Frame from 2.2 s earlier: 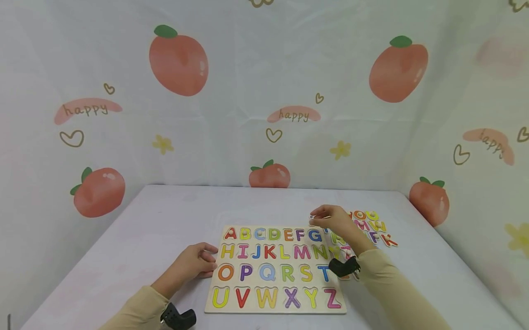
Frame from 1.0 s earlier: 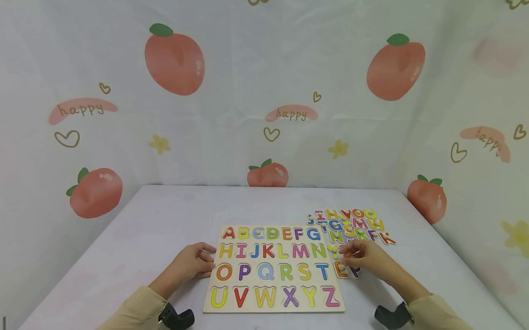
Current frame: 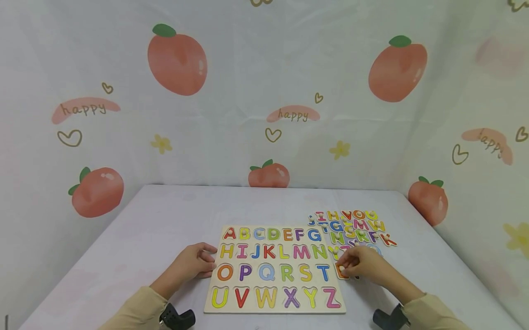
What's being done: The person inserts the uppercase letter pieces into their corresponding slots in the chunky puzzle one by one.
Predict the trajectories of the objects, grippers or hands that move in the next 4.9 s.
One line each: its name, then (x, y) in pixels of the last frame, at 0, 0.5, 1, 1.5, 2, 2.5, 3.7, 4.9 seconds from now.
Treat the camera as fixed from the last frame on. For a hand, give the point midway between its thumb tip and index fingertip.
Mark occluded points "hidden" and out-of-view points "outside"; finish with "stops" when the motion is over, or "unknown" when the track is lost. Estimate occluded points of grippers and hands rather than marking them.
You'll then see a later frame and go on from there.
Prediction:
orange letter E piece: (342, 270) (338, 257) (314, 232) (299, 225) (287, 234) stops
right hand: (339, 273) (335, 258) (312, 232) (295, 226) (284, 233) (284, 236) (316, 216) unknown

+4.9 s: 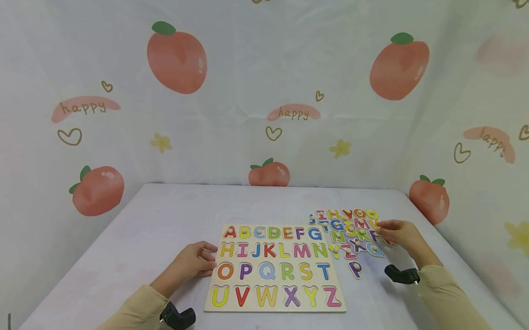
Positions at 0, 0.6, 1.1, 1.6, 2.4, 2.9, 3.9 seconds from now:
purple letter F piece: (374, 236) (374, 236) (373, 235) (358, 219) (307, 228) (299, 233) (299, 233)

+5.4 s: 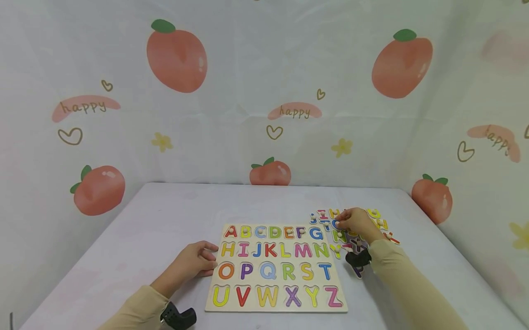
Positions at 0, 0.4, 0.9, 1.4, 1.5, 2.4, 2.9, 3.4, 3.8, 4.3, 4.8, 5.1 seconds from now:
blue letter G piece: (336, 224) (336, 224) (331, 218) (316, 229) (316, 230) stops
right hand: (336, 226) (336, 226) (328, 220) (313, 230) (312, 232) (312, 235) (313, 231) (333, 214) (348, 210) (339, 209) (333, 211) (333, 213)

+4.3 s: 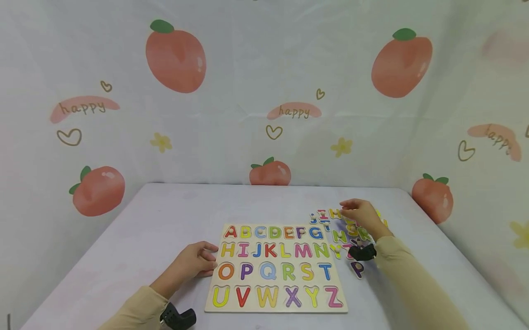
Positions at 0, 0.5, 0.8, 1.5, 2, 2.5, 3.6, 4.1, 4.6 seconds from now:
yellow letter H piece: (335, 214) (335, 214) (334, 214) (329, 206) (302, 211) (256, 229) (226, 249) stops
right hand: (339, 209) (333, 211) (333, 213) (328, 207) (299, 212) (253, 232) (221, 251) stops

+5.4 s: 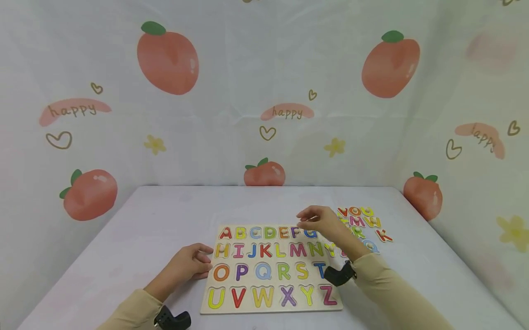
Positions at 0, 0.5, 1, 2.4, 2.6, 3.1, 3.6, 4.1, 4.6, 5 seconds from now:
pink letter I piece: (317, 215) (317, 215) (317, 215) (307, 206) (294, 210) (257, 229) (239, 249) stops
right hand: (296, 223) (326, 217) (316, 207) (303, 204) (290, 207) (252, 229) (235, 248) (233, 252) stops

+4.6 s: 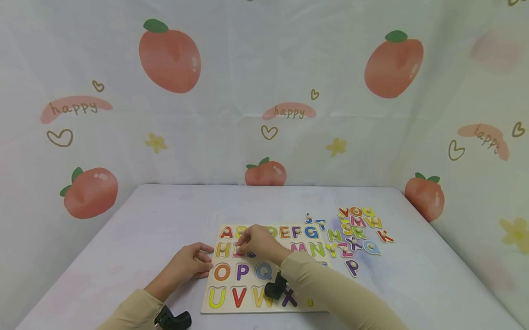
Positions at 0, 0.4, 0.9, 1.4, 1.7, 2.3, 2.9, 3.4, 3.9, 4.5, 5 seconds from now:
blue letter J piece: (309, 219) (309, 219) (309, 219) (309, 219) (309, 219) (309, 219) (309, 218) (305, 213) (279, 218) (254, 249) (252, 251)
right hand: (234, 252) (234, 252) (238, 245) (286, 221) (315, 211) (310, 210) (307, 220) (304, 213) (276, 217) (253, 248) (250, 252)

